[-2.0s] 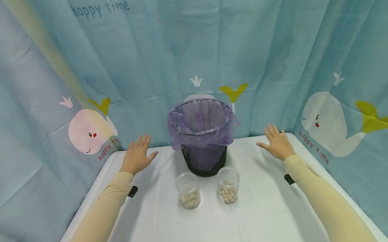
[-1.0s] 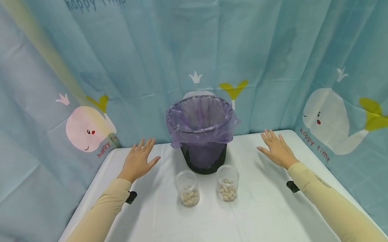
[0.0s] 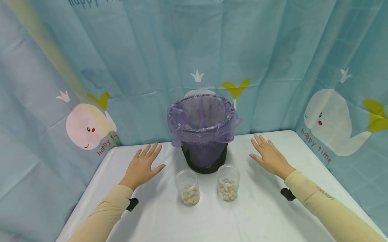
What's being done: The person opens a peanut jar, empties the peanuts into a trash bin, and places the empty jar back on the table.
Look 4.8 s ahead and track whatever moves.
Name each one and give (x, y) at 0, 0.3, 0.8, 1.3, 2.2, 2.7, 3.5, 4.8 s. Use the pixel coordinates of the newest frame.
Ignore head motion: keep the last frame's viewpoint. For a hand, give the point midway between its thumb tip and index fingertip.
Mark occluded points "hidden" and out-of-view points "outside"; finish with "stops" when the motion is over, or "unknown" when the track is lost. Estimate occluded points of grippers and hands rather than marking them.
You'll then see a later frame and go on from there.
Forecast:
left hand: (158, 157) (160, 159) (162, 165) (165, 170) (167, 176) (169, 180) (172, 188) (179, 192)
right hand: (249, 148) (245, 151) (242, 154) (238, 159) (218, 169) (208, 172) (192, 182) (183, 180)

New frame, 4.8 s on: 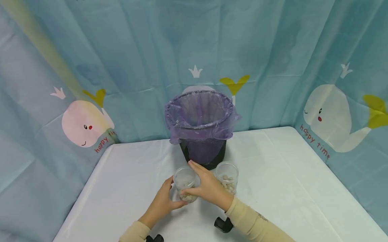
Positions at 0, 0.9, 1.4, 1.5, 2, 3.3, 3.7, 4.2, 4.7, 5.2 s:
clear plastic jar of peanuts: (186, 186) (185, 186) (185, 185) (185, 185) (185, 181) (185, 171) (186, 172) (186, 171) (189, 170) (192, 169)
clear round jar lid: (185, 177) (185, 177) (184, 177) (184, 177) (185, 173) (187, 163) (189, 164) (190, 163) (195, 162) (198, 162)
left hand: (178, 190) (183, 188) (183, 188) (183, 188) (184, 185) (180, 175) (182, 177) (182, 176) (185, 175) (188, 175)
right hand: (181, 178) (180, 177) (180, 178) (180, 178) (180, 174) (182, 163) (185, 164) (186, 163) (191, 163) (194, 162)

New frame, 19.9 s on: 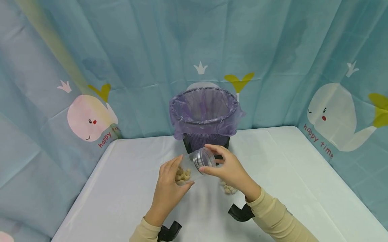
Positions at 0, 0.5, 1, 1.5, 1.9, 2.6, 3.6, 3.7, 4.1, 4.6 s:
clear plastic jar of peanuts: (192, 167) (181, 167) (169, 165) (164, 163) (162, 162) (153, 161) (151, 163) (151, 162) (151, 162) (148, 161)
clear round jar lid: (207, 159) (206, 160) (202, 164) (197, 170) (196, 172) (195, 179) (196, 185) stops
left hand: (183, 172) (174, 171) (160, 169) (155, 167) (153, 167) (145, 166) (142, 167) (143, 167) (144, 167) (140, 166)
right hand: (199, 157) (197, 160) (192, 165) (187, 170) (187, 173) (186, 179) (189, 185) (188, 185) (189, 187) (188, 184)

